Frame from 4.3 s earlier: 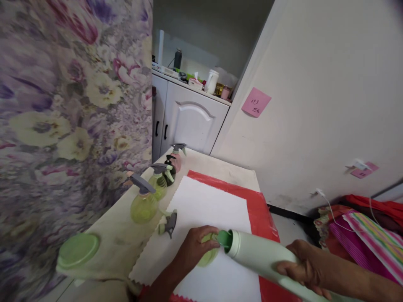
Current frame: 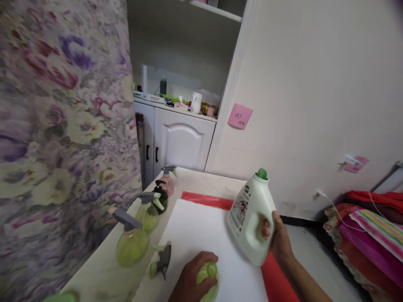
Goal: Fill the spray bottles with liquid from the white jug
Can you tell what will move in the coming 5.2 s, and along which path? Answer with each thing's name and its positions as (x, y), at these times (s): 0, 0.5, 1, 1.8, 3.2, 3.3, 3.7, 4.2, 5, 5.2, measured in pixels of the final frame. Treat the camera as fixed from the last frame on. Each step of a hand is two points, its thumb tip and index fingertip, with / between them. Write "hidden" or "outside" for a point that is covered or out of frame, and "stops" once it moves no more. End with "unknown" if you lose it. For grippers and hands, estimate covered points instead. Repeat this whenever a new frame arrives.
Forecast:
white detergent jug with green spout: (252, 220) (246, 215) stops
grey and pale green trigger spray head: (162, 260) (162, 260) (162, 260) (164, 260) (208, 233) (213, 239) (219, 255) (218, 247) (219, 253) (217, 252)
right hand: (274, 213)/(268, 229) (261, 218)/(255, 230) (222, 301)/(230, 265) outside/(217, 263) stops

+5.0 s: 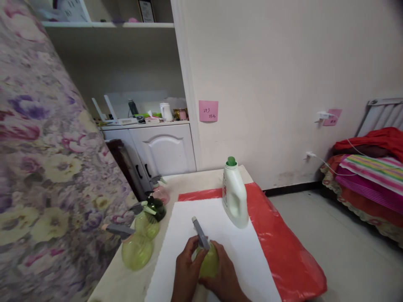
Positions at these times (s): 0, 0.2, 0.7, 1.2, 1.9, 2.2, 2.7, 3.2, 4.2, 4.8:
round yellow-green spray bottle body: (208, 261) (207, 262) (207, 261) (204, 264) (204, 269) (204, 271) (203, 270) (204, 270) (206, 265) (195, 275)
grey and pale green trigger spray head: (201, 234) (199, 234) (202, 235) (201, 234) (201, 238) (203, 240) (203, 239) (207, 238) (205, 236) (174, 234)
left hand: (207, 247)/(205, 239) (206, 247)/(205, 239) (205, 249)/(208, 237) (203, 249)/(207, 237) (207, 256)/(204, 238) (204, 255)/(202, 241) (204, 256)/(204, 244) (201, 257)/(203, 239) (205, 249)/(206, 240) (176, 247)/(183, 239)
right hand: (206, 281)/(211, 242) (206, 282)/(210, 242) (201, 282)/(209, 239) (212, 259)/(211, 238) (208, 253)/(205, 249) (203, 250)/(208, 250) (206, 261)/(211, 247) (207, 250)/(207, 241) (205, 277)/(210, 245) (187, 301)/(200, 255)

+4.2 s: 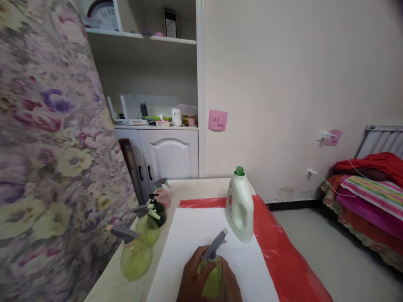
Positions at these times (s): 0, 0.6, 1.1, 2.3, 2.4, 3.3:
round yellow-green spray bottle body: (212, 279) (202, 288) (202, 292) (208, 293) (208, 293) hidden
grey and pale green trigger spray head: (215, 245) (189, 238) (184, 240) stops
left hand: (213, 260)/(214, 250) (188, 254)/(193, 247) (184, 256)/(190, 246) (184, 262)/(190, 251) (185, 262)/(192, 251) (187, 261)/(194, 252)
right hand: (209, 293)/(215, 257) outside/(206, 266) outside/(207, 265) unknown

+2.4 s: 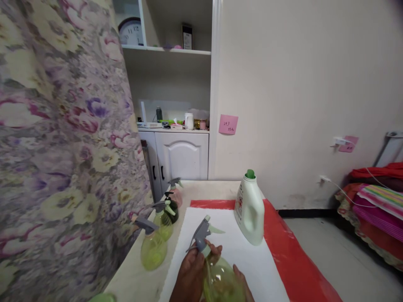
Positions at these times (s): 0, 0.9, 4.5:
round yellow-green spray bottle body: (222, 284) hidden (230, 266)
grey and pale green trigger spray head: (201, 233) (200, 235) (235, 240)
left hand: (202, 252)/(207, 244) (204, 251)/(209, 245) (231, 274)/(226, 245)

